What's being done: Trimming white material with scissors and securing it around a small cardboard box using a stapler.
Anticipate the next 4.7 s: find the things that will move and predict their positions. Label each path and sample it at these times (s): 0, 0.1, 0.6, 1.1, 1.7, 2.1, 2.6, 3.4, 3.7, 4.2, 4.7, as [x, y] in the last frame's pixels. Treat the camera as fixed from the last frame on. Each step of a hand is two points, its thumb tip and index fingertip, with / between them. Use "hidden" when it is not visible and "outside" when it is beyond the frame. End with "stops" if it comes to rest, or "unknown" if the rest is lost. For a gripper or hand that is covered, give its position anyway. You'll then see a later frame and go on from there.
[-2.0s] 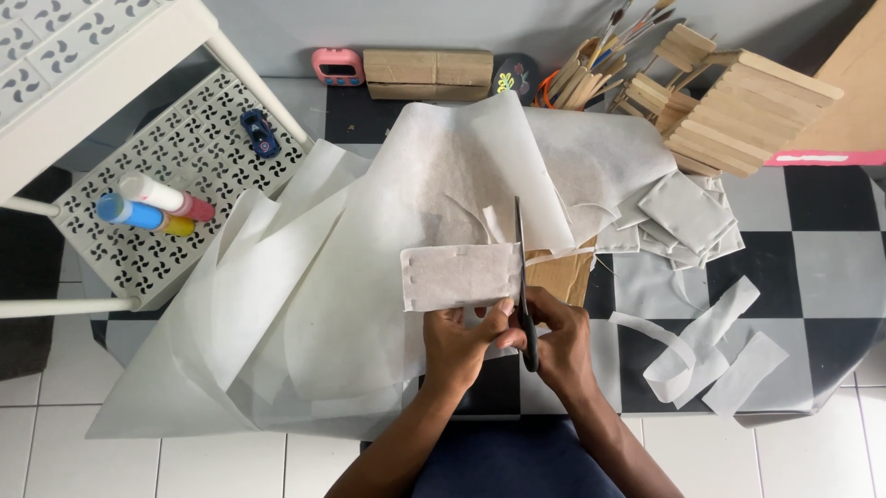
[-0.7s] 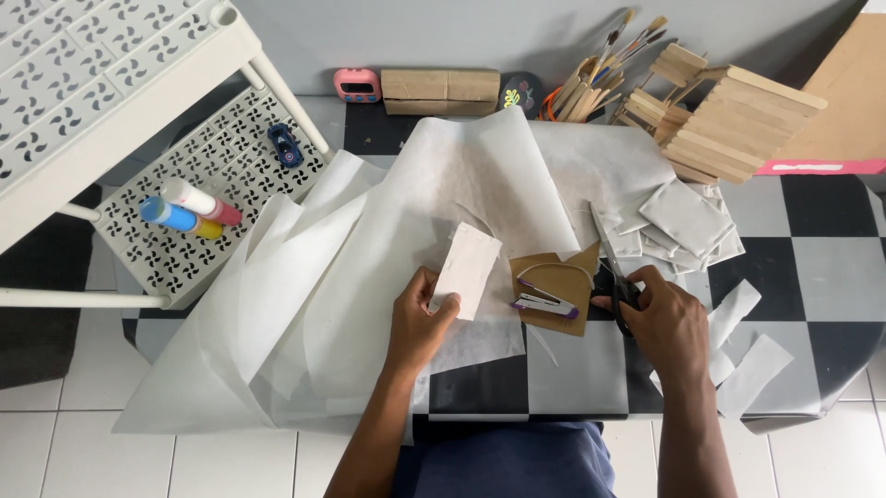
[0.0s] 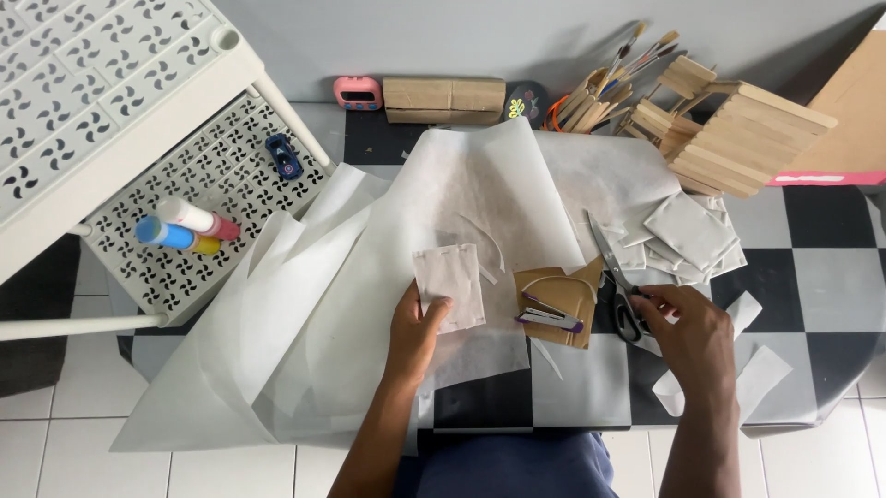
small red and brown cardboard piece with white backing: [448, 286] [446, 286] [426, 283] [469, 314] [547, 311] [502, 374] [505, 370] [486, 331] stops
left hand: [446, 301]/[452, 284] [445, 296]/[450, 278] [435, 292]/[429, 285] [471, 330]/[465, 315] [474, 320]/[490, 315] [452, 263]/[458, 232] [450, 259]/[470, 227] [491, 357]/[462, 306] [493, 376]/[479, 321] [474, 381]/[493, 325] [479, 381]/[494, 324]
right hand: [636, 303]/[642, 294] [628, 292]/[637, 286] [577, 245]/[570, 241] [523, 339]/[538, 308] [567, 334]/[575, 320] [526, 361]/[504, 345] [527, 359]/[518, 362] [508, 347]/[508, 329] [520, 353]/[514, 341] stops

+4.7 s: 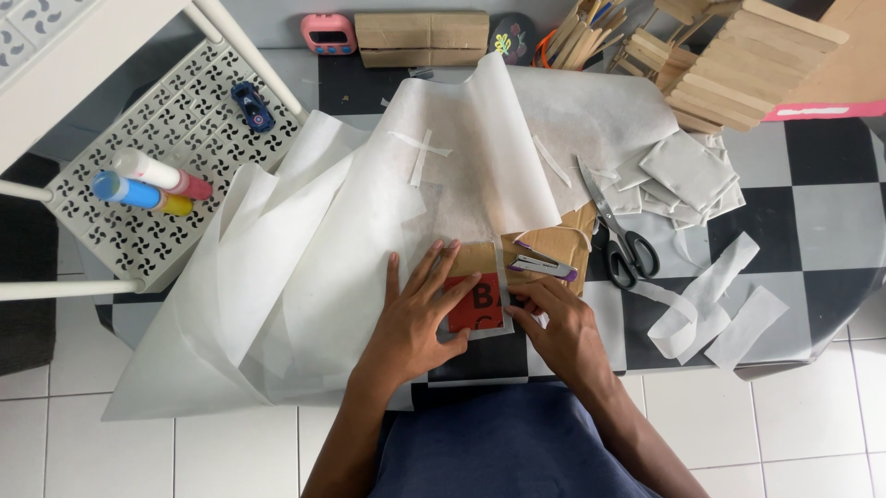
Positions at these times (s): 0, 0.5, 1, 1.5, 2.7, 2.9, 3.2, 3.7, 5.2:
right hand: [506, 309]/[506, 289] [523, 301]/[520, 288] unknown

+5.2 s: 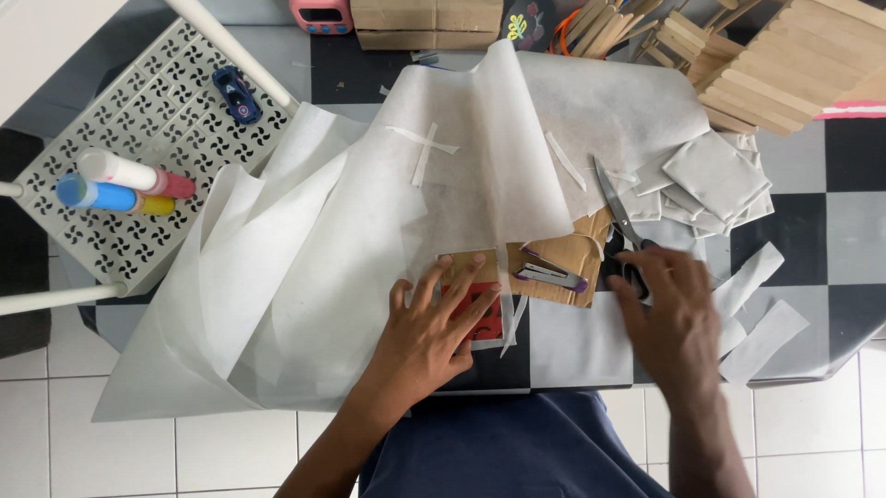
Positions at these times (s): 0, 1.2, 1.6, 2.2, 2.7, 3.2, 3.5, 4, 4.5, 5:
black-handled scissors: [627, 231] [620, 276] [604, 243] [596, 236] [587, 236] [581, 237] [578, 236] [574, 237] stops
right hand: [610, 286]/[619, 263] [641, 319]/[633, 289] [615, 273]/[620, 253] [609, 263]/[596, 246] [603, 265]/[589, 240] [594, 272]/[587, 243] [588, 268]/[557, 240] [580, 269]/[545, 231] [575, 264]/[545, 228] [566, 245]/[538, 229]

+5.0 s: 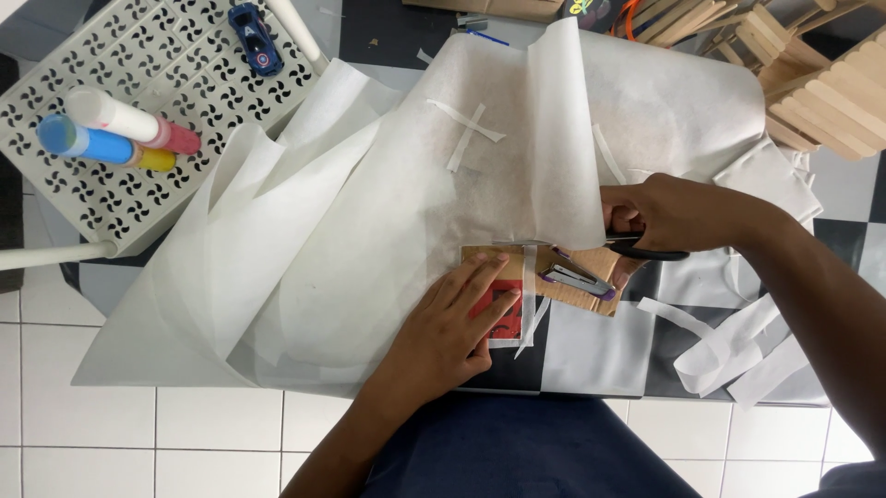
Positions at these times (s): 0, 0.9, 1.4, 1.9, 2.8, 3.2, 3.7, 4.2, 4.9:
black-handled scissors: [613, 245] [606, 243] [602, 241] [598, 242] [586, 238] [579, 238] [575, 238] [568, 236] [662, 260]
right hand: [608, 254]/[577, 232] [605, 282]/[596, 233] [598, 280]/[602, 235] [606, 247]/[610, 229] [581, 278]/[566, 232] [572, 281]/[574, 232] [566, 279]/[569, 232] [559, 279]/[567, 233] [686, 291]/[673, 262]

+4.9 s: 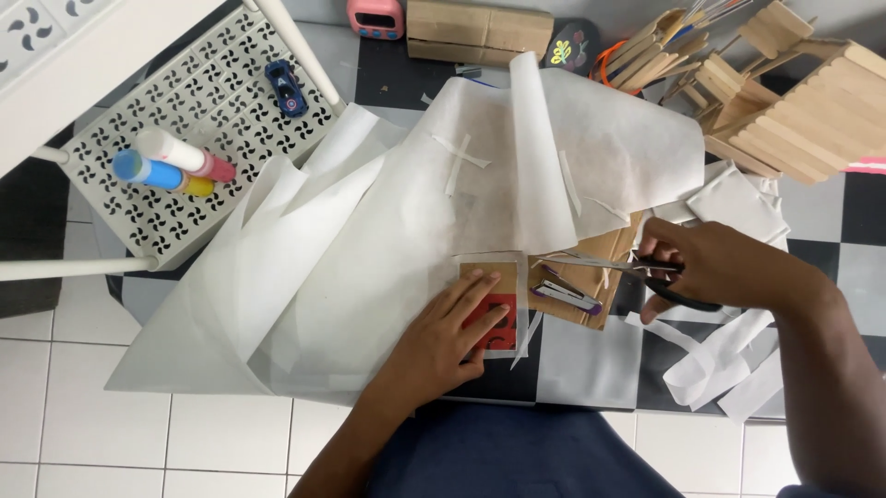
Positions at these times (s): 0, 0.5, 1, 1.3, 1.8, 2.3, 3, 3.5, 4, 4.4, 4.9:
black-handled scissors: [637, 271] [652, 366] [647, 340] [644, 342] [624, 344] [587, 307] [673, 300] stops
left hand: [481, 342]/[505, 306] [475, 334]/[500, 315] [472, 330]/[502, 317] [477, 332]/[497, 316] [473, 337]/[489, 323] [465, 337]/[477, 322] [466, 322]/[486, 311] [466, 324]/[488, 309] [465, 324]/[484, 307] [468, 322]/[482, 310] [471, 316]/[482, 306]
right hand: [661, 300]/[648, 274] [644, 422]/[641, 365] [627, 396]/[649, 329] [618, 398]/[641, 328] [590, 389]/[611, 331] [578, 359]/[595, 300] [615, 341]/[621, 320] [522, 328]/[530, 308] [510, 319]/[524, 302] [502, 276]/[509, 259] [502, 269]/[506, 258]

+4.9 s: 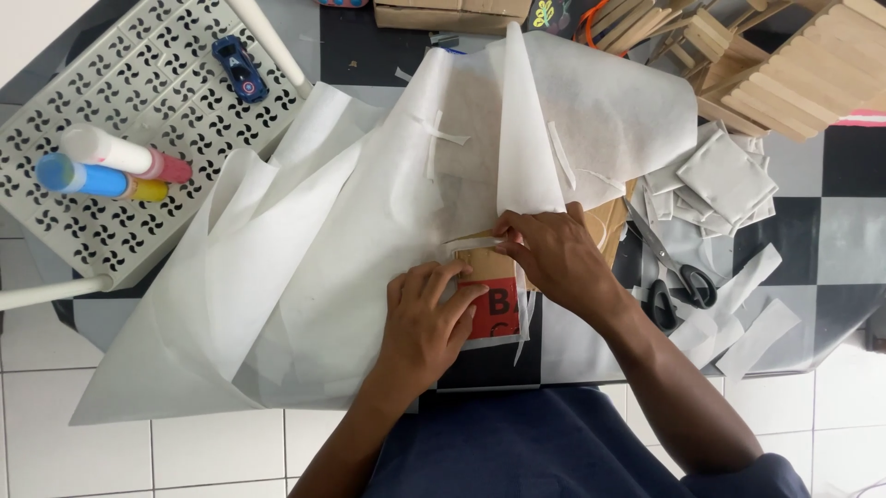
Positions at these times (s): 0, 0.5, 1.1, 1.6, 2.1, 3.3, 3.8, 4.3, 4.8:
small red and brown cardboard piece with white backing: [487, 293] [490, 292] [495, 293] [496, 295] [498, 295] [515, 287] [596, 271] [546, 268] [545, 258]
large white sheet: [377, 223] [378, 222] [383, 223] [383, 224] [378, 224] [426, 184] [432, 196] [425, 206] [414, 211]
left hand: [470, 302]/[482, 290] [466, 285]/[476, 244] [473, 284]/[479, 256] [476, 284]/[477, 257] [482, 250]/[477, 247] [506, 260]/[498, 256] [552, 261]/[584, 275] [534, 288]/[538, 290] [519, 270]/[510, 280]
right hand: [499, 249]/[501, 237] [509, 246]/[498, 251] [503, 312]/[509, 258] [508, 342]/[512, 261] [508, 344]/[513, 265] [523, 333]/[543, 269] [593, 253]/[564, 289] [558, 253]/[548, 279] [542, 270]/[537, 294]

